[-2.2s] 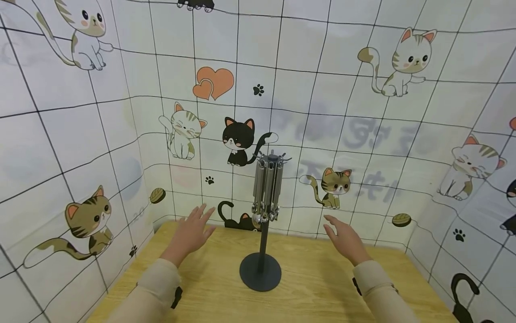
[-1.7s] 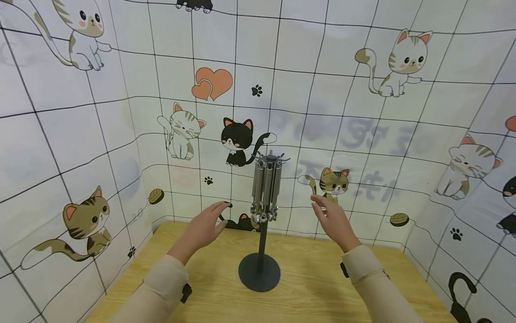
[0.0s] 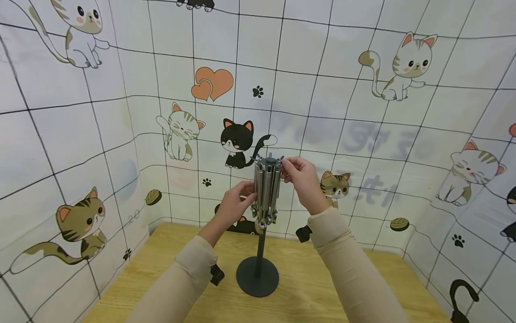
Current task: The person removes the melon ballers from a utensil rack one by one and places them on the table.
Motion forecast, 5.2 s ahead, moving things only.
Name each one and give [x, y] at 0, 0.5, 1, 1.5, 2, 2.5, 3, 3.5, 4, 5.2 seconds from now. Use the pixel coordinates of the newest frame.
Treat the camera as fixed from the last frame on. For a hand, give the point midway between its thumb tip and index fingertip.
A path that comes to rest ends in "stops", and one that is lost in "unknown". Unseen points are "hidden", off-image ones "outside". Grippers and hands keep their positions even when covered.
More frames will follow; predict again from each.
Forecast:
small steel melon baller: [256, 188] [253, 189] [251, 188] [246, 189] [241, 194] [233, 200] [228, 204] [220, 211] [210, 217] [187, 233]
left hand: [260, 189] [259, 184] [257, 182] [253, 180] [247, 187] [240, 192] [235, 198] [226, 202] [217, 210] [192, 222]

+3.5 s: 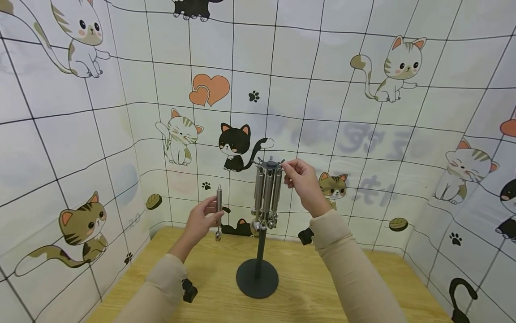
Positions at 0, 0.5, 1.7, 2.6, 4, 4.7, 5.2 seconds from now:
small steel melon baller: [218, 213] [209, 220] [186, 235] [177, 245] [164, 250] stops
left hand: [224, 205] [216, 212] [192, 225] [183, 235] [171, 246] [169, 245] [171, 233]

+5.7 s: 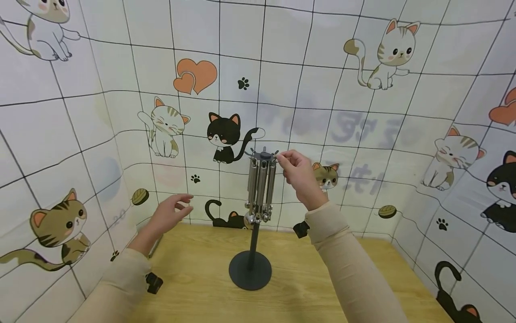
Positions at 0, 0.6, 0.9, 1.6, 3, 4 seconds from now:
large steel melon baller: [252, 191] [252, 191] [253, 191] [253, 192] [243, 190] [224, 202]
left hand: [196, 203] [250, 187] [258, 183] [258, 179] [248, 177] [230, 186]

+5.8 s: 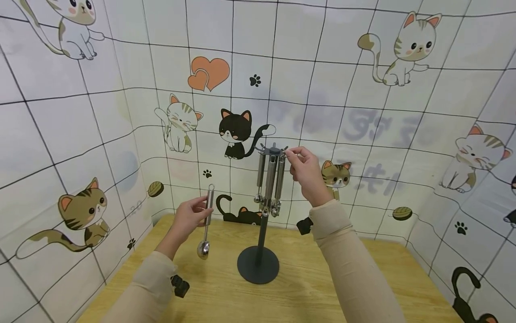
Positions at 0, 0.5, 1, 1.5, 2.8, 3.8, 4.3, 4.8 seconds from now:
large steel melon baller: [207, 222] [198, 230] [191, 240] [184, 246] [174, 240] [168, 240] [177, 236] [177, 236]
left hand: [214, 203] [205, 211] [199, 223] [192, 228] [184, 234] [179, 231] [180, 225] [210, 208]

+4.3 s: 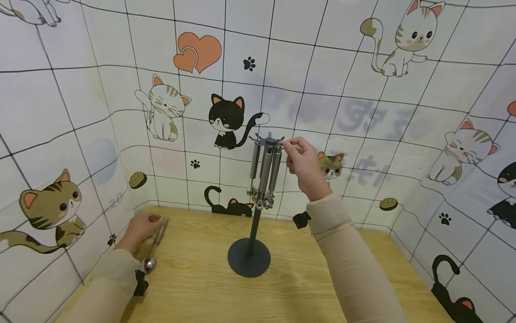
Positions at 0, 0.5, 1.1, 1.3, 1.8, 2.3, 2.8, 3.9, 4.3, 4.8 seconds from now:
medium steel melon baller: [254, 169] [254, 169] [254, 169] [254, 169] [254, 169] [252, 167] [244, 172] [222, 189] [213, 196] [204, 205]
left hand: [166, 220] [200, 202] [245, 177] [255, 167] [261, 160] [258, 156] [249, 160] [225, 179] [217, 186] [208, 195]

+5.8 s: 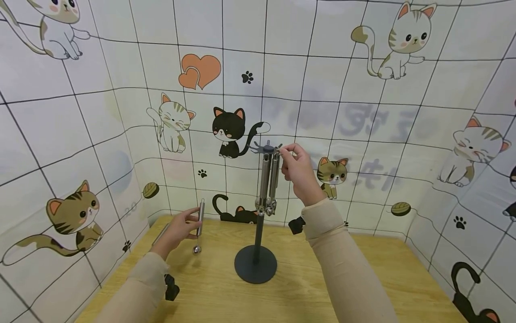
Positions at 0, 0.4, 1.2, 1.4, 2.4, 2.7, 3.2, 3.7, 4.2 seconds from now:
medium steel melon baller: [200, 227] [195, 234] [191, 243] [190, 246] [183, 247] [183, 246] [183, 247] [183, 247] hidden
left hand: [203, 215] [199, 223] [196, 233] [194, 235] [188, 239] [187, 239] [187, 230] [213, 210] [249, 195]

